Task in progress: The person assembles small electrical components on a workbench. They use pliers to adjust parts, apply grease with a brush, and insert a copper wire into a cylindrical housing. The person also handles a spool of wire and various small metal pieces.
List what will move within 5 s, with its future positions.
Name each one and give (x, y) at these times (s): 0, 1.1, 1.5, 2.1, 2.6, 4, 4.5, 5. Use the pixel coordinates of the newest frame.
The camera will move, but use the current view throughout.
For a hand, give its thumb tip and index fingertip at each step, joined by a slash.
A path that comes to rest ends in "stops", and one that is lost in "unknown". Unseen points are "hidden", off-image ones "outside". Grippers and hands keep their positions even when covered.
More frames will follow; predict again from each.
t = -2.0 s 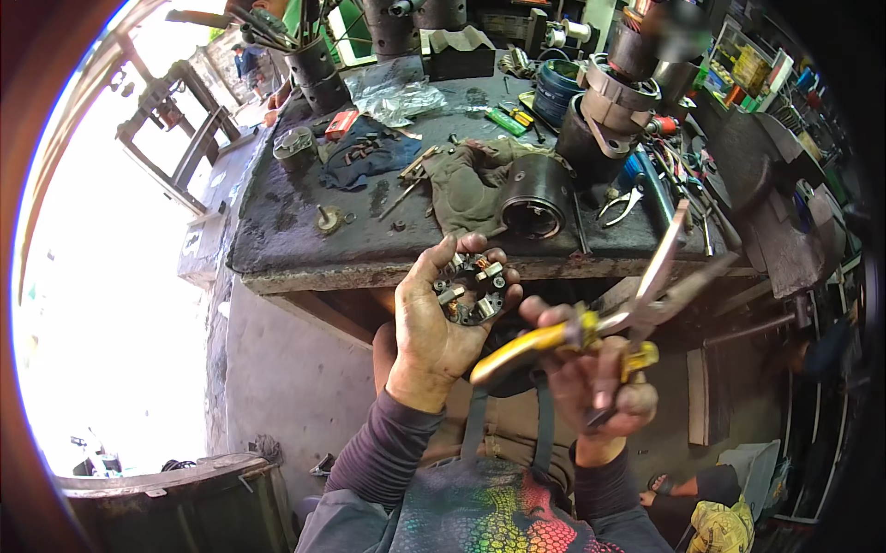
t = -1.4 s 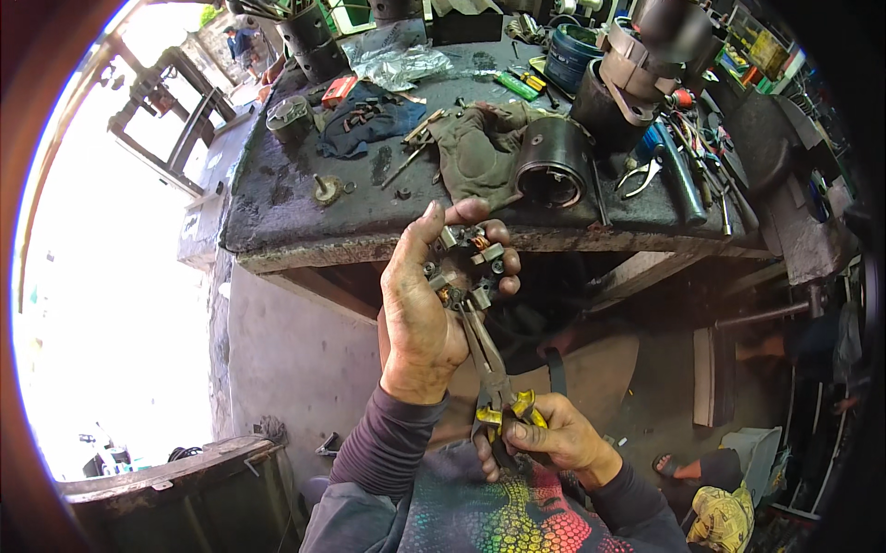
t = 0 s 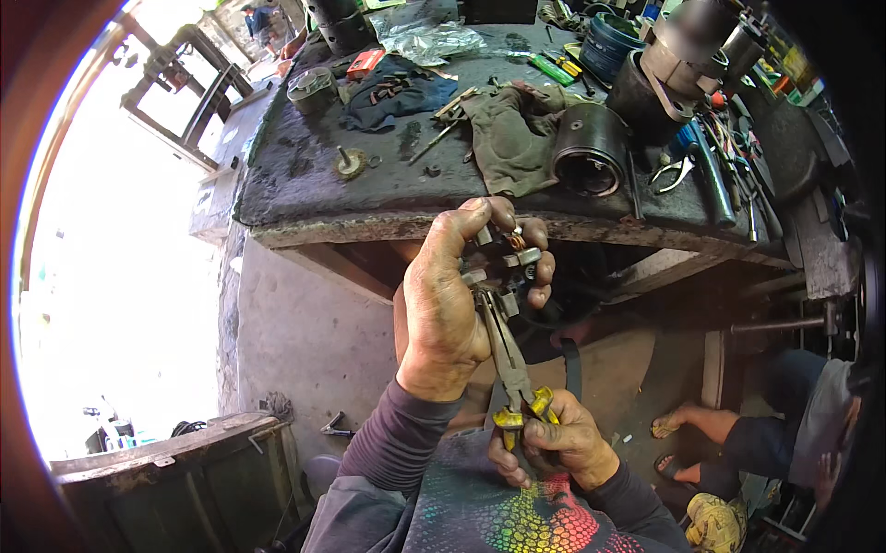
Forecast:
round motor brush holder: (497, 270) (443, 310) (433, 293) (458, 283) (486, 280) (463, 290) (465, 304) (474, 302)
yellow-handled long-nose pliers: (515, 384) (668, 164) (668, 164) (668, 164) (668, 164) (598, 328) (563, 354) (553, 372)
left hand: (461, 199)/(499, 218) (415, 295)/(422, 276) (415, 289)/(424, 263) (454, 281)/(433, 258) (480, 280)/(463, 251) (428, 256)/(473, 248) (455, 281)/(490, 264) (492, 304)/(508, 297)
right hand: (536, 422)/(495, 432) (604, 185)/(610, 171) (437, 170)/(447, 162) (497, 301)/(495, 269) (520, 296)/(526, 267) (594, 384)/(602, 363) (561, 411)/(589, 394) (550, 419)/(562, 417)

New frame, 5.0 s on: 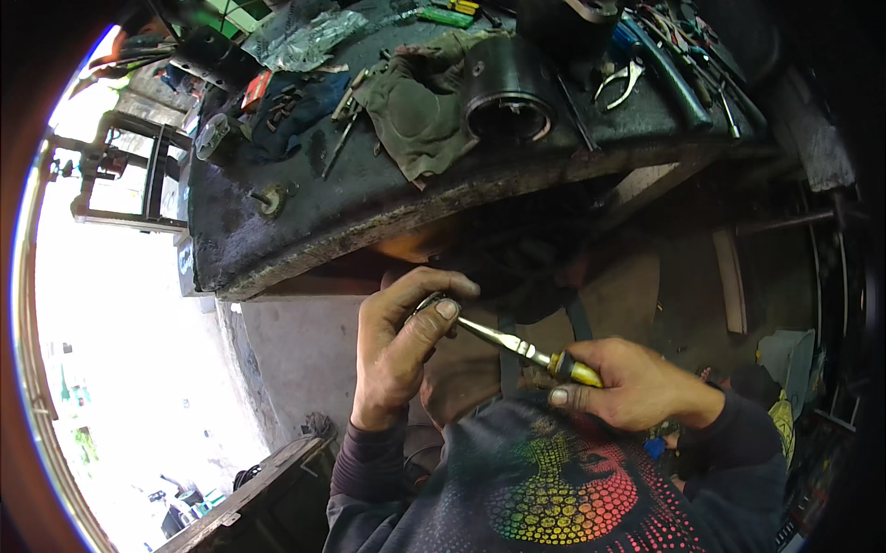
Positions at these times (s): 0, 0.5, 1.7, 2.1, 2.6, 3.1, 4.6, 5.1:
round motor brush holder: (431, 310) (464, 333) (457, 264) (390, 301) (403, 300) (395, 292) (402, 312) (314, 214)
yellow-handled long-nose pliers: (540, 357) (542, 377) (521, 338) (569, 360) (530, 347) (503, 386) (499, 391) (661, 265)
left hand: (448, 308)/(469, 290) (465, 303)/(497, 320) (455, 270)/(476, 239) (357, 334)/(394, 245) (396, 353)/(431, 263) (374, 359)/(419, 256) (460, 352)/(432, 291) (286, 184)/(320, 177)
right hand: (553, 402)/(568, 392) (574, 400)/(544, 409) (562, 346)/(555, 385) (582, 405)/(562, 389) (487, 393)/(492, 388) (542, 434)/(506, 445) (536, 427)/(517, 438) (663, 310)/(646, 296)

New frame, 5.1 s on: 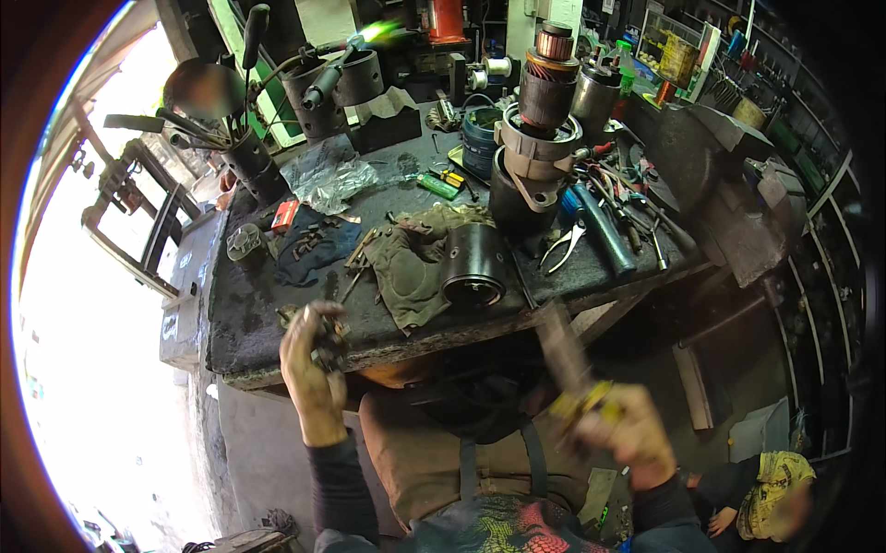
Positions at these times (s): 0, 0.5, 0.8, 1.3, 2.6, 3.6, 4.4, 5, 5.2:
round motor brush holder: (327, 339) (360, 266) (349, 299) stops
yellow-handled long-nose pliers: (579, 387) (622, 198) (628, 202) stops
black cylindrical motor housing: (475, 264) (475, 264) (482, 262) (451, 268) (467, 268) (469, 264) stops
left hand: (311, 312)/(336, 312) (385, 256)/(381, 239) (481, 230)/(473, 236) (449, 223)/(443, 227) (476, 236)/(465, 232) stops
right hand: (580, 419)/(572, 411) (623, 211)/(636, 197) (628, 219)/(629, 208) (634, 252)/(634, 246) (507, 328)/(510, 314) (505, 304)/(516, 302) (506, 318)/(517, 311) (512, 330)/(514, 320) (508, 331)/(511, 314)

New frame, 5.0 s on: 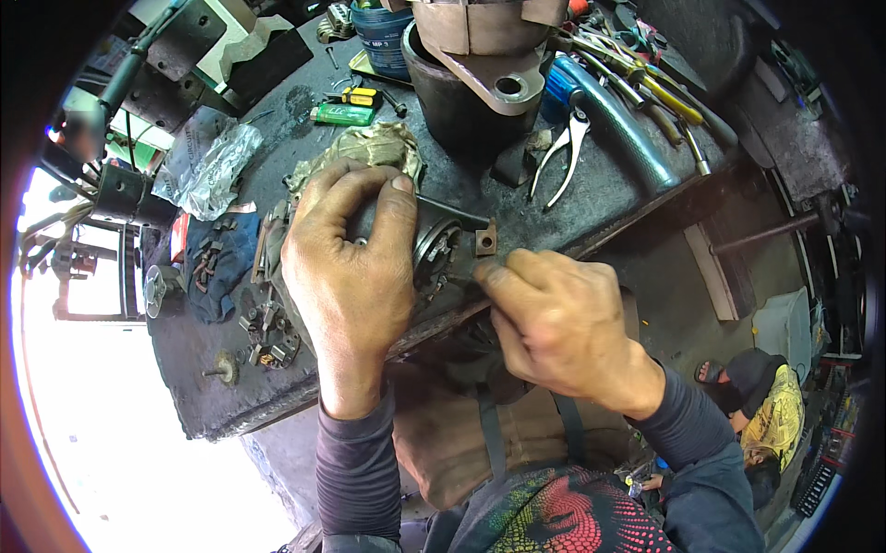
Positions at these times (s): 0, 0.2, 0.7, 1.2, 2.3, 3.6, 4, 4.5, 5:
thin metal scraper blade: (468, 282) (470, 285) (486, 294) (490, 262) (481, 283) (486, 276) (474, 278) (489, 265) (487, 267)
right hand: (506, 311)/(506, 297) (501, 318)/(499, 291) (494, 294)/(493, 269) (503, 292)/(504, 260) (493, 305)/(488, 277) (495, 295)/(493, 267) (486, 299)/(481, 275) (498, 294)/(495, 268) (500, 288)/(496, 260)

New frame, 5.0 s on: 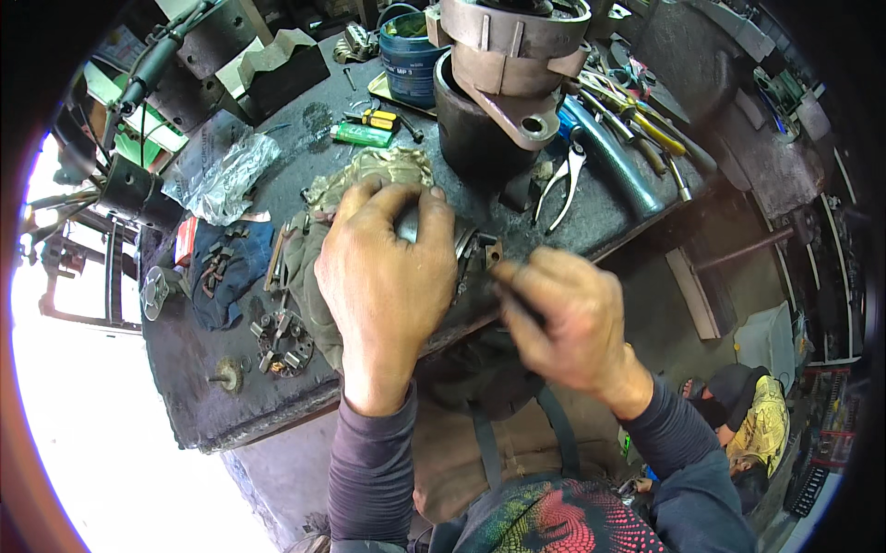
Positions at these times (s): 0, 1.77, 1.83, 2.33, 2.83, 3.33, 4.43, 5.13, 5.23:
black cylindrical motor housing: (431, 245) (440, 260) (440, 260) (440, 251) (434, 249) (429, 250) (418, 237) stops
thin metal scraper blade: (496, 282) (471, 309) (473, 308) (465, 299) (480, 294) (493, 294) (503, 285) (515, 272) (516, 278)
left hand: (429, 193)/(410, 189) (415, 216)/(408, 208) (415, 216)/(408, 207) (417, 212)/(408, 201) (420, 211)/(409, 199) (427, 207)/(413, 195) (433, 194)/(418, 189) stops
right hand: (507, 302)/(504, 276) (497, 328)/(489, 299) (496, 328)/(487, 300) (496, 327)/(485, 300) (502, 311)/(491, 290) (504, 312)/(500, 286) (499, 286)/(488, 273) (510, 278)/(500, 263) (510, 279)/(500, 264)

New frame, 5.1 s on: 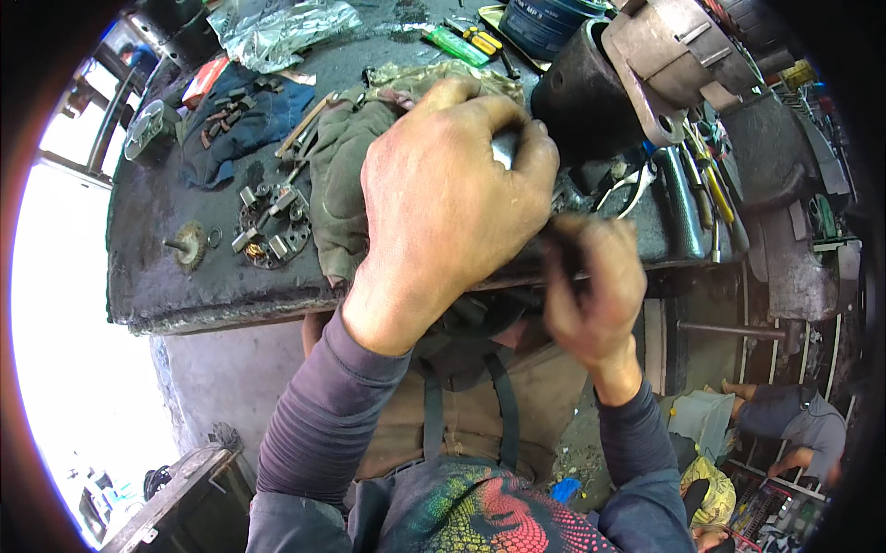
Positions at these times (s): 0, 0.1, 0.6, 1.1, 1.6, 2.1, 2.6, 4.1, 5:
black cylindrical motor housing: (507, 163) (505, 163) (506, 160) (506, 161) (503, 159) (512, 195) (487, 182) stops
thin metal scraper blade: (562, 249) (560, 254) (551, 258) (545, 252) (536, 254) (594, 270) (791, 328) hidden (628, 355)
yellow tin can: hidden hidden hidden hidden hidden hidden hidden (534, 446) (224, 255)
left hand: (529, 131)/(508, 120) (528, 133)/(507, 121) (526, 130)/(505, 118) (529, 132)/(507, 120) (530, 136)/(508, 122) (510, 136)/(494, 109) (815, 214)/(811, 148) (517, 440)/(512, 400) (328, 304)/(182, 197)
right hand: (551, 252)/(554, 233) (551, 253)/(553, 234) (538, 259)/(538, 241) (533, 258)/(536, 237) (526, 258)/(531, 239) (598, 293)/(607, 270) (783, 339)/(791, 332) (565, 456)/(576, 452) (671, 366)/(658, 351)

